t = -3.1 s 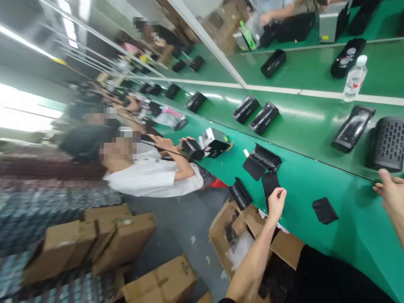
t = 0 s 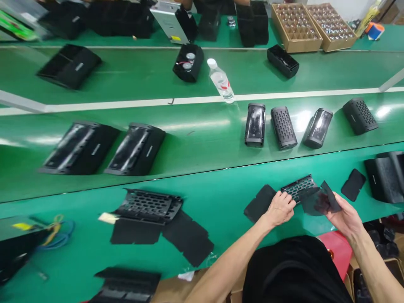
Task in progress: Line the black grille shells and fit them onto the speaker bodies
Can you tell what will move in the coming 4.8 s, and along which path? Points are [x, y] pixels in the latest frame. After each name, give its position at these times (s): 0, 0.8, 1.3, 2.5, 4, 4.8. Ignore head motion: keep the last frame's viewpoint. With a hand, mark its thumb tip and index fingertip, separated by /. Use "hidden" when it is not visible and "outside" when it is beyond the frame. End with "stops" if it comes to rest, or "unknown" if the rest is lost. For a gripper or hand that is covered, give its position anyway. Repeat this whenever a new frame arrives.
black speaker body: [318, 127] [318, 127] [318, 127] [318, 127] [318, 127] [337, 124]
black perforated grille shell: [298, 189] [304, 192] [300, 191] [313, 200] [311, 199] [288, 185]
black fabric liner sheet: [320, 200] [307, 196] [300, 192] [312, 201] [310, 200] [287, 187]
left hand: [290, 209]/[292, 209] [299, 198]/[302, 196] [287, 195]/[283, 187] [292, 192]/[288, 190] [275, 176]/[285, 188] [275, 172]/[301, 174]
right hand: [333, 196]/[326, 193] [311, 191]/[309, 185] [311, 180]/[311, 175] [332, 190]/[328, 188] [331, 184]/[324, 183] [340, 119]/[339, 122]

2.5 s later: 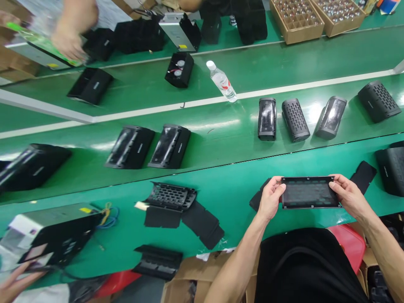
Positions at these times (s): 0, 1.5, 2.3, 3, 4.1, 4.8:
black speaker body: [331, 117] [331, 117] [340, 115] [329, 168] [296, 162] [298, 180]
black perforated grille shell: [309, 192] [307, 194] [285, 184] [296, 169] hidden hidden
black fabric liner sheet: [309, 193] [307, 192] [283, 179] [286, 178] hidden hidden
left hand: [288, 184]/[286, 182] [272, 169]/[284, 181] [272, 165]/[297, 166] [267, 168]/[296, 166] [266, 176]/[267, 154] [253, 191]/[262, 154]
right hand: [330, 181]/[328, 180] [329, 175]/[324, 175] [343, 107]/[342, 111] [332, 181]/[336, 151] [293, 201]/[321, 164] [314, 199]/[312, 176]

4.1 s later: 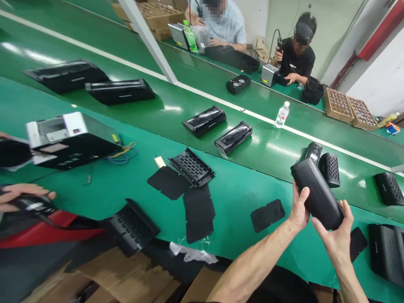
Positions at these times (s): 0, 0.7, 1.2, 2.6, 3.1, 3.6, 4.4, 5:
black speaker body: [318, 194] [314, 209] [313, 233] [285, 217] [296, 179] [304, 155] stops
black perforated grille shell: hidden hidden hidden [285, 215] [297, 178] [304, 154] stops
black perforated grille shell: [192, 167] [192, 167] [192, 167] [192, 167] [192, 167] [228, 182] [280, 205] [280, 205]
black fabric liner sheet: [268, 215] [268, 215] [268, 215] [268, 215] [268, 215] [269, 215] [322, 230] [305, 221]
left hand: [307, 189]/[302, 177] [300, 193]/[301, 175] [299, 257]/[304, 220] [271, 192]/[269, 196] [178, 177]/[173, 181] unknown
right hand: [316, 220]/[343, 201] [329, 228]/[326, 212] [324, 242]/[320, 212] [303, 220]/[298, 221] [297, 164]/[296, 169] [283, 216]/[286, 219] [324, 236]/[323, 238] [316, 230]/[312, 232]

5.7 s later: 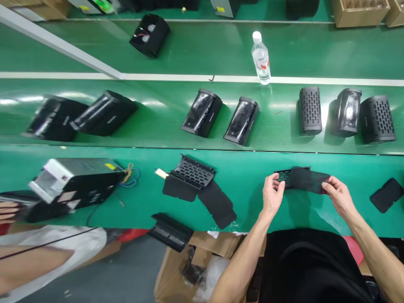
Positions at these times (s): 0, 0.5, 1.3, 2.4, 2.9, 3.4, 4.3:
black perforated grille shell: [290, 175] [290, 175] [292, 182] [318, 198] [319, 197] [319, 197] [321, 209]
black fabric liner sheet: [304, 180] [299, 181] [292, 183] [318, 199] [320, 198] [319, 198] [321, 209]
right hand: [320, 183]/[323, 187] [316, 180]/[315, 172] [306, 174]/[306, 174] [341, 192]/[335, 185] [343, 191]/[337, 186] [342, 190]/[337, 185] [348, 186]/[337, 183]

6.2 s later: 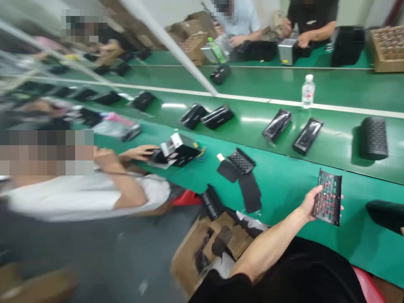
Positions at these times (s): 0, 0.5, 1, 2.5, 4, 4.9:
black perforated grille shell: [328, 198] [307, 207] [301, 203] [301, 203] [298, 203] [321, 203]
black fabric liner sheet: [250, 192] [250, 192] [250, 192] [252, 179] [297, 204] [321, 203]
left hand: [320, 187]/[339, 196] [305, 201]/[308, 201] [282, 203]/[281, 200] [248, 199]/[247, 196] [292, 197]/[292, 194] [307, 198]/[304, 196]

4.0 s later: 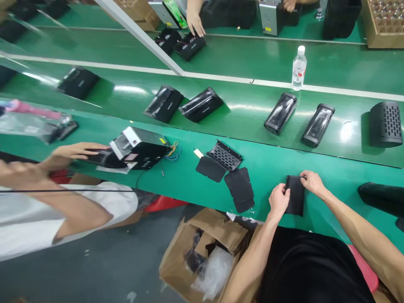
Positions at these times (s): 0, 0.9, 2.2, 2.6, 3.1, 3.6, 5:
black speaker body: [383, 199] [383, 199] [383, 199] [383, 199] [383, 199] [386, 189] [378, 186]
black perforated grille shell: [295, 195] [323, 196] [330, 201] [331, 202] [327, 219] [319, 196] hidden
black fabric liner sheet: [295, 196] [324, 197] [332, 202] [333, 202] [329, 221] [320, 197] hidden
left hand: [288, 190]/[288, 187] [310, 194]/[304, 190] [314, 193]/[313, 194] [306, 185]/[315, 191] [326, 191]/[339, 215] [315, 177]/[338, 193] [354, 183]/[375, 175]
right hand: [300, 181]/[300, 178] [342, 199]/[342, 210] [356, 200]/[358, 215] [361, 201]/[357, 215] [359, 201]/[348, 212] [379, 197]/[391, 191] [368, 173]/[385, 145]

